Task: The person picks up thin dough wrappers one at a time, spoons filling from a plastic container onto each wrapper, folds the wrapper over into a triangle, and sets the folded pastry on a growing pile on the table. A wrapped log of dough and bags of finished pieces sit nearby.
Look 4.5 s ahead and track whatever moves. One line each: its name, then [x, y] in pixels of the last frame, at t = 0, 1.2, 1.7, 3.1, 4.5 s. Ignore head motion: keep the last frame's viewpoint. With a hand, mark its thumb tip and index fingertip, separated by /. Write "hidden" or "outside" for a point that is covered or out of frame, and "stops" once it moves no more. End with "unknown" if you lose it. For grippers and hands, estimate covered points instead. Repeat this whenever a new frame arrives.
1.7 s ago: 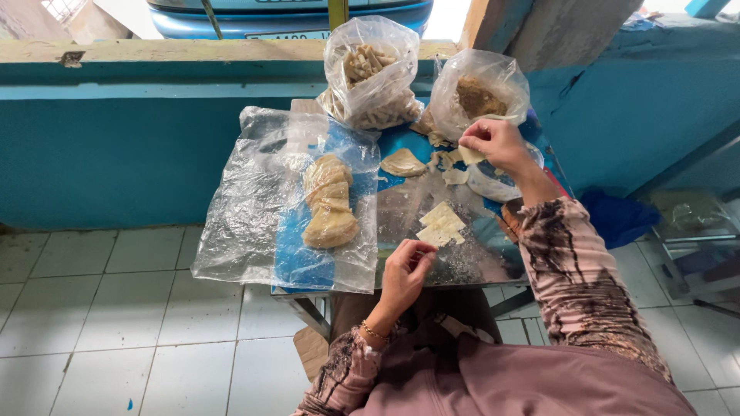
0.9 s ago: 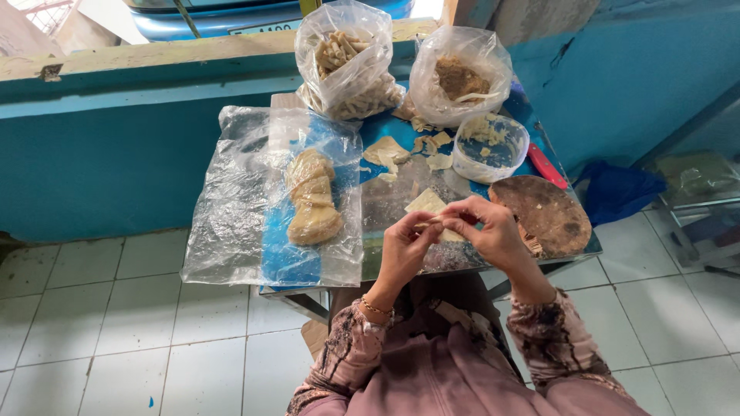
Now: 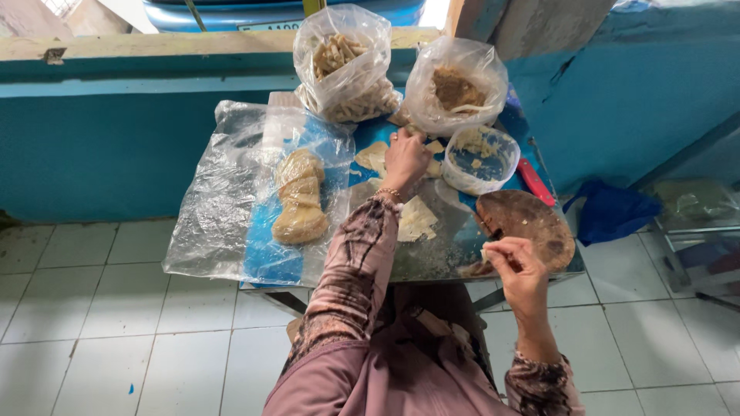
left hand: [428, 150]/[425, 141] [406, 249]/[411, 241] [410, 252]/[413, 243] [405, 244]/[405, 231] [407, 249]/[407, 240]
right hand: [488, 254]/[489, 247] [431, 232]/[437, 232] [496, 163]/[487, 155] [468, 191]/[455, 182] [483, 105]/[484, 104]

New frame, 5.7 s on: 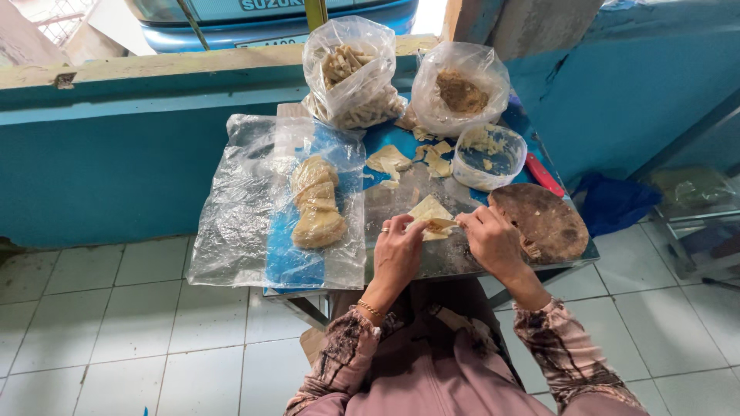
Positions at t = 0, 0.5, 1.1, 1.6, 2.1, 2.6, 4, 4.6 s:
small plastic spoon: [446, 223] [445, 219] [469, 106] [473, 110] stops
left hand: [419, 235]/[425, 223] [411, 241]/[414, 231] [412, 243]/[408, 227] [413, 230]/[407, 225] [412, 228]/[406, 226] [418, 229]/[411, 226] [422, 224]/[423, 220] [424, 227]/[423, 225]
right hand: [466, 225]/[460, 218] [471, 229]/[461, 217] [475, 95]/[479, 85] [445, 236]/[451, 231] [443, 232]/[448, 229] [444, 227]/[449, 225] [433, 225]/[435, 222] [432, 221]/[432, 218]

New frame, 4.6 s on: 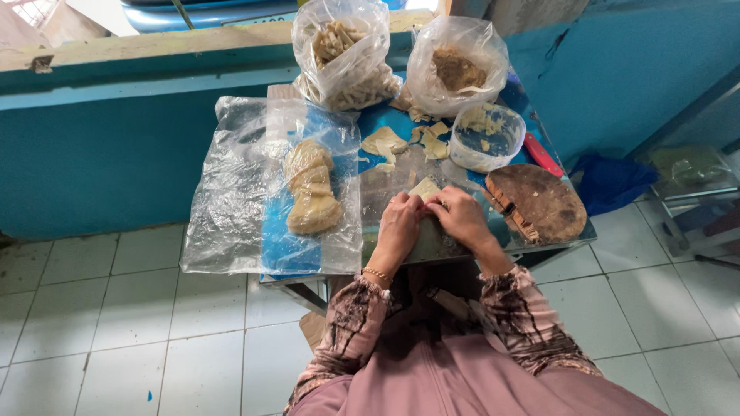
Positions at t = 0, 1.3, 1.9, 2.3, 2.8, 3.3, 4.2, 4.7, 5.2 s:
thin dough wrapper: [424, 203] [424, 224] [426, 226] [428, 229] [428, 229] [428, 229] [426, 226] [415, 212] hidden
left hand: [421, 211]/[419, 208] [421, 234]/[420, 233] [419, 235]/[420, 234] [426, 239]/[423, 238] [426, 238]/[423, 236] [426, 238]/[423, 236] [419, 233]/[420, 231] [402, 218]/[406, 208] [407, 221]/[409, 212]
right hand: [428, 205]/[429, 201] [430, 236]/[431, 231] [431, 241]/[432, 234] [467, 200]/[462, 195] [480, 162]/[481, 154] [463, 185]/[452, 186] [432, 228]/[432, 223] [424, 214]/[423, 199] [397, 57]/[398, 27]

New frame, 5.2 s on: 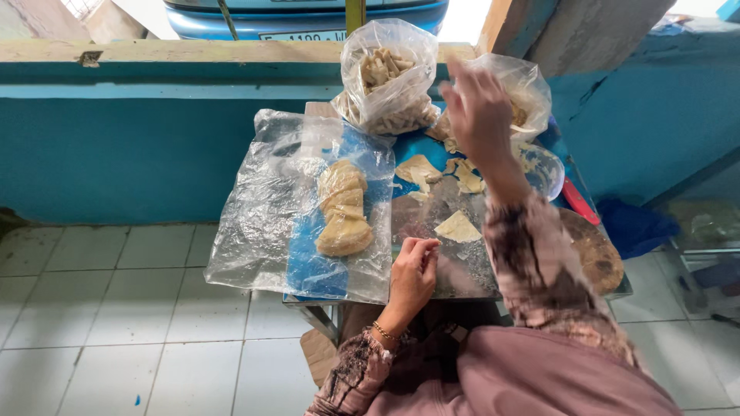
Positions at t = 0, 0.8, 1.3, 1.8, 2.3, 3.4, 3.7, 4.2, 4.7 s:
small plastic spoon: [513, 129] [513, 129] [513, 129] [509, 120] [504, 118] [470, 246] [471, 246] [499, 197] [511, 117]
thin dough wrapper: [458, 229] [455, 223] [451, 253] stops
left hand: [434, 253]/[437, 244] [448, 223]/[442, 213] [427, 260]/[428, 258] [429, 267]/[436, 255] [431, 268]/[436, 257] [436, 265]/[445, 251] [438, 265]/[446, 249] [441, 263]/[443, 250] [431, 262]/[429, 251]
right hand: [446, 91]/[451, 62] [456, 221]/[462, 213] [463, 250]/[467, 244] [522, 128]/[512, 122] [520, 109]/[520, 109] [487, 244]/[484, 239] [485, 246]/[482, 239] [523, 189]/[517, 191] [501, 145]/[501, 141]

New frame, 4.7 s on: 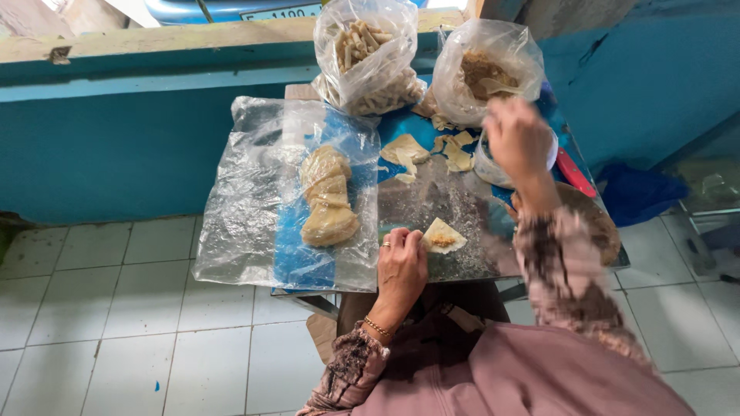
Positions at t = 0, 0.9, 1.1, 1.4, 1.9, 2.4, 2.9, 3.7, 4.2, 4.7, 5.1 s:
left hand: [422, 245]/[420, 234] [428, 240]/[421, 235] [429, 243]/[418, 227] [432, 240]/[425, 225] [433, 245]/[434, 243] [429, 233]/[431, 230] [434, 243]/[434, 238] stops
right hand: [492, 119]/[491, 114] [452, 238]/[457, 227] [454, 240]/[459, 224] [455, 240]/[459, 225] [448, 254]/[445, 239] [441, 231]/[442, 225] [440, 234]/[440, 229] [516, 148]/[509, 141] [518, 145]/[500, 139] [456, 241]/[436, 231] [451, 241]/[435, 234]

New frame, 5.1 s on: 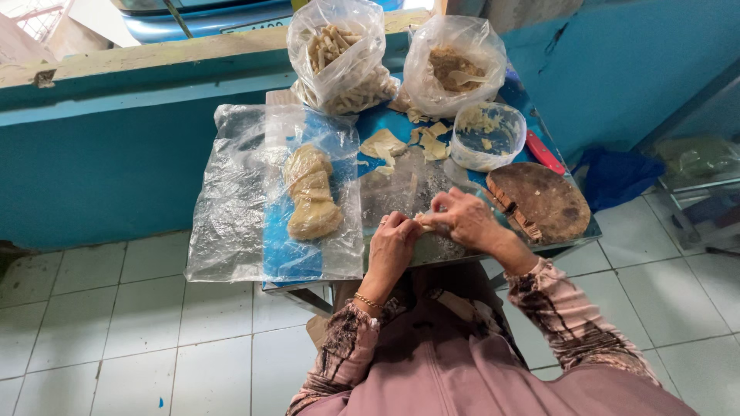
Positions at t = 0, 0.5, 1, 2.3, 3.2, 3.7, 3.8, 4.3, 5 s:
bunch of dough scraps: [431, 141] [431, 141] [431, 141] hidden [416, 133] [430, 134] stops
thin dough wrapper: hidden hidden hidden hidden hidden [389, 143] [390, 141] [423, 157] [425, 197]
thin dough wrapper: hidden hidden hidden hidden hidden hidden hidden [424, 183] [427, 234]
left hand: [419, 231]/[418, 230] [416, 231]/[416, 218] [414, 226]/[413, 216] [408, 217]/[409, 207] [412, 221]/[413, 212] [413, 221]/[414, 213] [412, 220]/[413, 213] [408, 218]/[409, 211] [426, 233]/[426, 222]
right hand: [435, 227]/[420, 221] [427, 229]/[428, 223] [426, 228]/[425, 220] [375, 116]/[376, 109] [425, 122]/[421, 120] [396, 137]/[395, 134] [396, 126]/[394, 126] [437, 147]/[431, 145] [445, 190]/[439, 186]

